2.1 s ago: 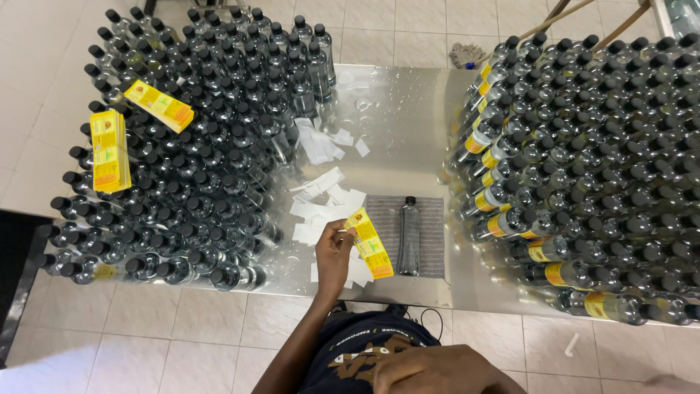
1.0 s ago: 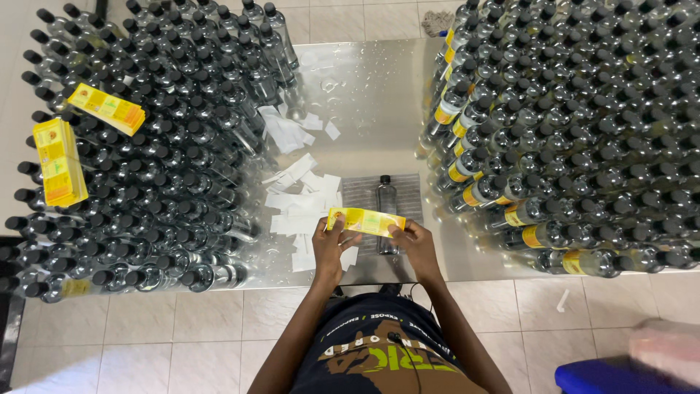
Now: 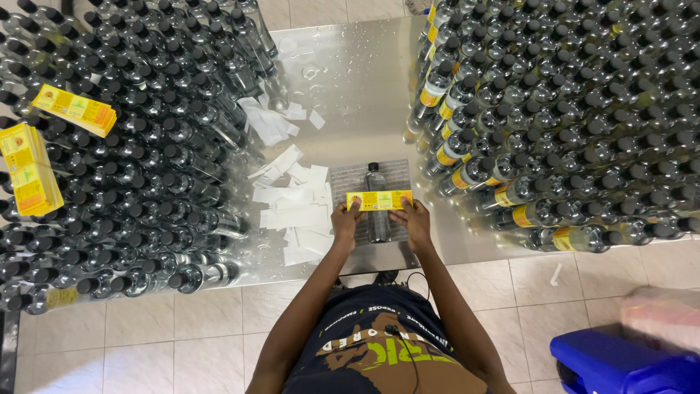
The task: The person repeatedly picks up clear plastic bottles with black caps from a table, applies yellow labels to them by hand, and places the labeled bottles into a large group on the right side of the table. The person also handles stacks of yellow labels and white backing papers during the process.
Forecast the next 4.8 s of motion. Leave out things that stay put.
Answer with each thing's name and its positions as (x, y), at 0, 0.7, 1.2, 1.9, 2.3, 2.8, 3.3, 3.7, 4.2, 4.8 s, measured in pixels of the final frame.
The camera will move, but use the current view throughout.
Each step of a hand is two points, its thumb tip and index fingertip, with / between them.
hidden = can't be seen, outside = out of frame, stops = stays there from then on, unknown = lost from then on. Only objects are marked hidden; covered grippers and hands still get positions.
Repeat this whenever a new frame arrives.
clear bottle with black cap: (376, 204) (376, 204) (376, 204) (376, 198) (354, 201) (340, 235) (348, 232) (333, 216) (338, 212) (374, 228)
yellow label: (380, 200) (378, 201) (377, 202) (375, 195) (355, 201) (343, 244) (357, 253) (354, 238) (350, 221) (382, 226)
left hand: (358, 198)/(359, 203) (358, 199)/(357, 204) (359, 201)/(357, 206) (361, 197)/(360, 201) (315, 168)/(299, 133) (335, 173)/(333, 144) (355, 179)/(353, 153) (340, 172)/(334, 149) (328, 166)/(320, 141) (328, 141)/(349, 137)
right hand: (402, 196)/(399, 200) (401, 195)/(398, 200) (399, 197)/(398, 201) (374, 224)/(416, 204) (381, 237)/(393, 192) (387, 228)/(385, 181) (358, 211)/(393, 148) (345, 210)/(378, 157) (348, 223)/(378, 178) (387, 265)/(361, 250)

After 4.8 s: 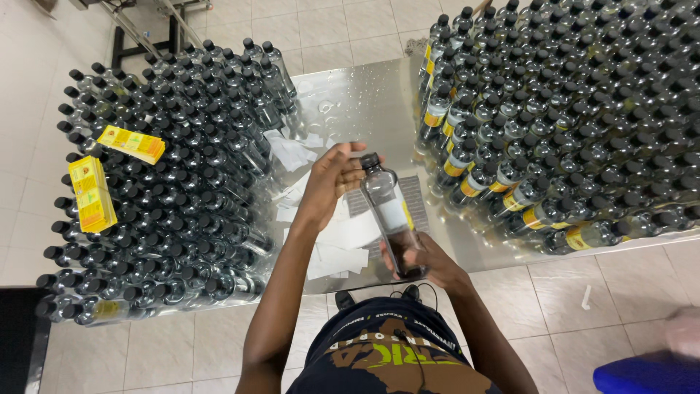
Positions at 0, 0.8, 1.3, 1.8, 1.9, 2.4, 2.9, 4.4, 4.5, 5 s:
clear bottle with black cap: (390, 214) (395, 207) (441, 198) (487, 233) (492, 227) (493, 204) (492, 196) stops
yellow label: (397, 214) (401, 215) (445, 206) (476, 236) (480, 230) (484, 207) (483, 201) stops
yellow label with white back: hidden hidden hidden hidden hidden hidden hidden (183, 136) (251, 150) (377, 193)
left hand: (347, 148)/(363, 145) (370, 176)/(373, 180) (402, 168)/(413, 177) (509, 245)/(490, 219) (514, 238)/(494, 212) (441, 248)/(429, 228) (243, 252)/(248, 243) (161, 150)/(144, 150) (228, 161)/(213, 159) (369, 200)/(360, 189)
right hand: (405, 255)/(379, 247) (390, 251)/(402, 240) (428, 242)/(457, 212) (459, 263)/(464, 251) (463, 255)/(467, 246) (457, 214)/(505, 215) (353, 236)/(353, 223) (366, 213)/(390, 200) (366, 200)/(378, 184) (371, 204)/(376, 177)

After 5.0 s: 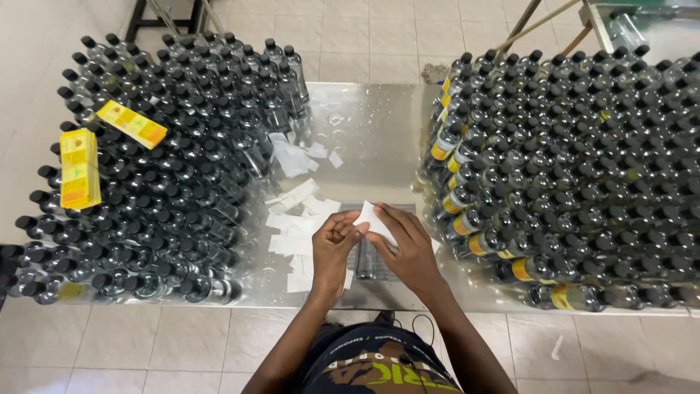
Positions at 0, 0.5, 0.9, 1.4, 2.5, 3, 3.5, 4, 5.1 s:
yellow label with white back: (374, 223) (379, 232) (367, 235) (384, 223) (371, 234) (370, 235) (369, 230) (367, 241) (373, 220)
left hand: (364, 228)/(358, 215) (365, 229)/(364, 221) (352, 228)/(355, 221) (362, 252)/(355, 230) (357, 234)/(360, 227) (360, 232)/(364, 225) (357, 230)/(359, 225) (353, 228)/(355, 222) (348, 229)/(347, 222)
right hand: (366, 234)/(376, 209) (371, 239)/(380, 217) (357, 243)/(367, 219) (414, 215)/(419, 206) (364, 243)/(376, 218) (359, 245)/(369, 222) (360, 239)/(368, 215) (364, 241)/(372, 218) (385, 227)/(399, 210)

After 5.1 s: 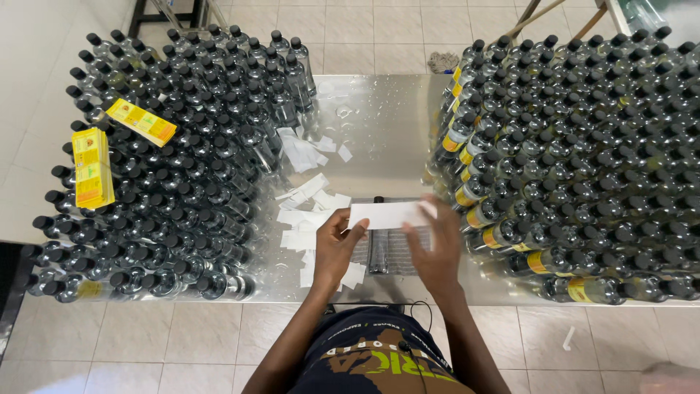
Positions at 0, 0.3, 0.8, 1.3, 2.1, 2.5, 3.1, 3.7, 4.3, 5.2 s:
yellow label with white back: (390, 214) (378, 223) (383, 258) (378, 261) (380, 239) (369, 234) (352, 216) (372, 237) (383, 230) (391, 230)
white backing paper piece: hidden hidden hidden hidden hidden hidden (396, 224) (370, 275) stops
left hand: (364, 223)/(363, 216) (366, 224)/(365, 214) (371, 233)/(368, 222) (362, 231)/(369, 223) (363, 236)/(361, 227) (358, 235)/(356, 226) (338, 223)/(337, 209) (367, 231)/(357, 208) (384, 245)/(380, 216) (273, 228)/(277, 225)
right hand: (403, 222)/(418, 204) (371, 237)/(375, 211) (385, 229)/(386, 220) (392, 226)/(387, 226) (372, 247)/(379, 218) (372, 247)/(376, 220) (405, 230)/(405, 236) (382, 235)/(382, 228) (392, 227)/(393, 222) (418, 227)/(416, 224)

